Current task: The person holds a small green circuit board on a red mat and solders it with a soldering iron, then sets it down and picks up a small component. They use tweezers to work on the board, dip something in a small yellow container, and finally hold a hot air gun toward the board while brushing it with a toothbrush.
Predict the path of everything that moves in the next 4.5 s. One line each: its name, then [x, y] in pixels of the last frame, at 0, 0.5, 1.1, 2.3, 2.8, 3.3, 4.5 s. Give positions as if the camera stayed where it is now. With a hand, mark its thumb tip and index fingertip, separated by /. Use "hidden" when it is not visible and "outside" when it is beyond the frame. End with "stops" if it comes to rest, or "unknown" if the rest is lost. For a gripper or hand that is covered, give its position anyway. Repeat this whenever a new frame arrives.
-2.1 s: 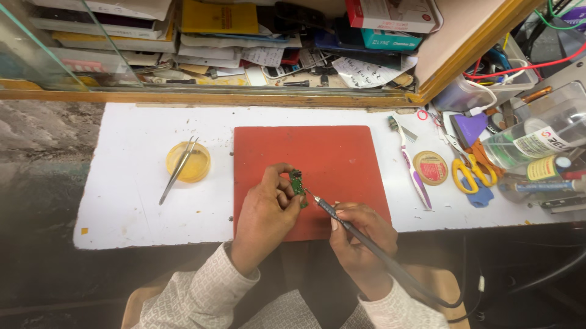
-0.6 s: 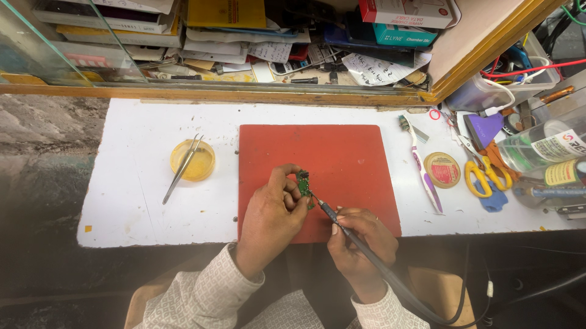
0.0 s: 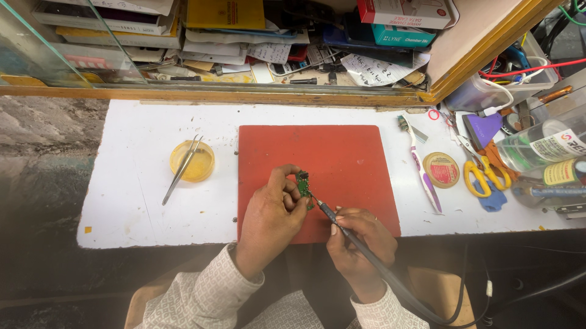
small green circuit board: [304, 187] [303, 188] [303, 190] [304, 192] [304, 194] [304, 196] [302, 200]
soldering iron: [359, 243] [360, 244] [359, 246] [357, 249] [357, 246] [361, 252] [357, 258]
left hand: [306, 200]/[298, 173] [307, 201]/[299, 174] [306, 202]/[298, 175] [305, 204]/[298, 179] [305, 206]/[298, 178] [305, 207]/[298, 181] [304, 212]/[297, 186]
right hand: [335, 223]/[342, 218] [337, 223]/[343, 219] [336, 225]/[342, 220] [333, 225]/[339, 220] [335, 223]/[342, 218] [341, 231]/[347, 227] [335, 237]/[340, 234]

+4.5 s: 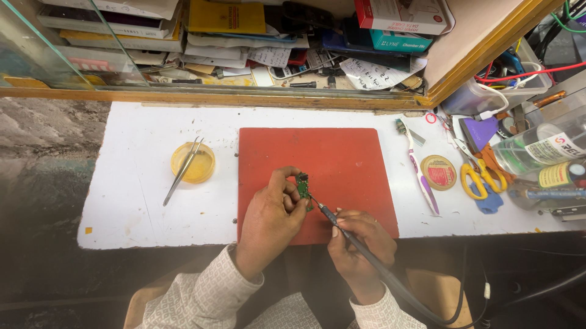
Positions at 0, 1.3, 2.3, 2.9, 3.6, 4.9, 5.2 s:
soldering iron: [359, 245] [385, 245] [371, 240] [369, 239] [372, 241] [390, 236] [401, 229]
left hand: [305, 201]/[299, 175] [300, 204]/[304, 190] [307, 212]/[308, 178] [307, 212]/[307, 178] [307, 211]/[307, 177] [310, 216]/[308, 184] [304, 183]/[301, 179]
right hand: [337, 225]/[342, 221] [357, 228]/[363, 221] [344, 219]/[350, 215] [342, 219]/[346, 214] [344, 224]/[348, 218] [362, 218]/[371, 210] [379, 216]/[385, 209]

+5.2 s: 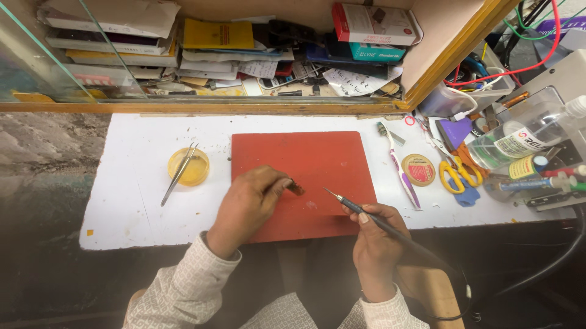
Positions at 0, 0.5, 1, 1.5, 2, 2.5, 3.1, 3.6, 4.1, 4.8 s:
small green circuit board: [295, 187] [311, 211] stops
soldering iron: [385, 227] [451, 263] [460, 263] [397, 169] outside hidden hidden outside outside outside
left hand: [288, 184]/[286, 181] [312, 191]/[303, 194] [297, 205]/[291, 200] [283, 218]/[278, 214] [277, 219]/[274, 213] [280, 217]/[274, 210] [279, 217]/[273, 210] [273, 213]/[269, 206] [263, 210]/[260, 204] [266, 207]/[260, 200]
right hand: [363, 215]/[368, 208] [432, 245]/[437, 235] [454, 252]/[449, 238] [410, 169]/[396, 162] outside outside outside outside outside outside

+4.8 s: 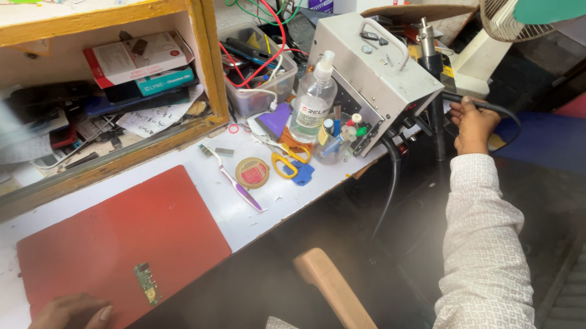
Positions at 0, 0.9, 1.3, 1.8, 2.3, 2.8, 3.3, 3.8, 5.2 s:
small green circuit board: [147, 284] [147, 284] [147, 284] [149, 288] [171, 323] [171, 306] stops
white and purple toothbrush: [230, 178] [230, 178] [230, 178] [230, 178] [230, 178] [230, 178] [224, 178] [190, 143] [359, 161]
red mat: [121, 251] [121, 251] [121, 251] [121, 251] [114, 255] [117, 259] [107, 269] stops
left hand: [115, 294]/[102, 292] [121, 315]/[104, 306] [136, 327]/[109, 309] [133, 328]/[112, 309] [119, 317]/[109, 307] [131, 327]/[113, 311] outside outside [282, 328]/[281, 319]
right hand: [464, 82]/[465, 85] [422, 148]/[425, 140] [166, 323]/[153, 299] [161, 305]/[148, 301] outside [181, 308]/[168, 311] [206, 187]/[204, 174] [189, 150]/[178, 134] [341, 159]/[345, 155]

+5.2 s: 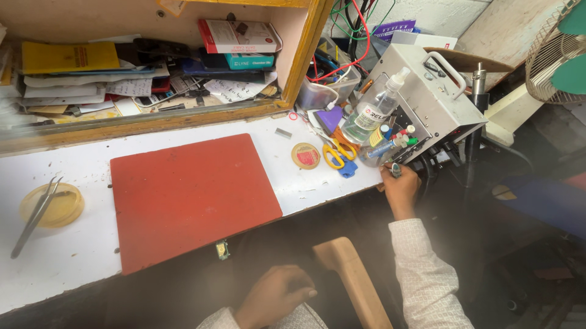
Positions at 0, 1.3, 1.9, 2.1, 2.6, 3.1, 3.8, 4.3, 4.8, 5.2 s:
white and purple toothbrush: [395, 171] [393, 173] [371, 168] [377, 171] [379, 173] [385, 174] [361, 178] [281, 191] [274, 166] [256, 162]
tiny metal component: hidden hidden hidden [368, 166] [367, 167] [363, 168] [336, 164] [263, 169] [220, 169] [205, 167]
left hand: [312, 294]/[310, 287] [367, 160]/[371, 163] [369, 160]/[373, 163] [368, 159]/[372, 163] [365, 161]/[372, 164] [364, 161]/[374, 163] [336, 168]/[342, 163] [257, 167]/[266, 160] [214, 169]/[222, 168] [199, 167]/[207, 169]
right hand: [382, 164]/[387, 162] [390, 177]/[397, 154] [377, 180]/[381, 150] [381, 181]/[382, 153] [365, 169]/[366, 162] [368, 165]/[369, 161] [340, 166]/[342, 162] [267, 176]/[263, 159] [262, 173]/[254, 155] [264, 170]/[257, 148]

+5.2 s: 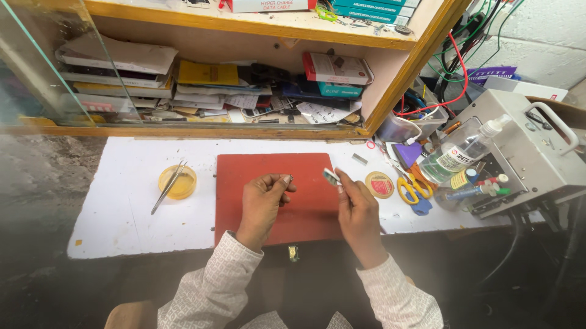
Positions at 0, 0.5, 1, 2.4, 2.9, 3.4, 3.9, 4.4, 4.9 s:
white and purple toothbrush: [337, 182] [304, 183] [335, 171] [358, 182] stops
tiny metal component: [290, 178] [286, 175] [284, 176] [270, 187] [257, 197] [247, 203] [247, 205] [244, 205] [238, 207]
left hand: [286, 177]/[291, 180] [286, 177]/[294, 178] [280, 177]/[285, 179] [265, 186]/[270, 190] [252, 197]/[256, 198] [243, 204]/[248, 204] [243, 205]/[247, 205] [239, 206]/[243, 207] [233, 209]/[237, 209]
right hand: [342, 191]/[340, 170] [312, 205]/[312, 176] [343, 186]/[343, 163] outside [529, 234]/[527, 228] [535, 234]/[537, 228] [526, 235]/[522, 231] [506, 238]/[506, 232] [458, 231]/[461, 227]

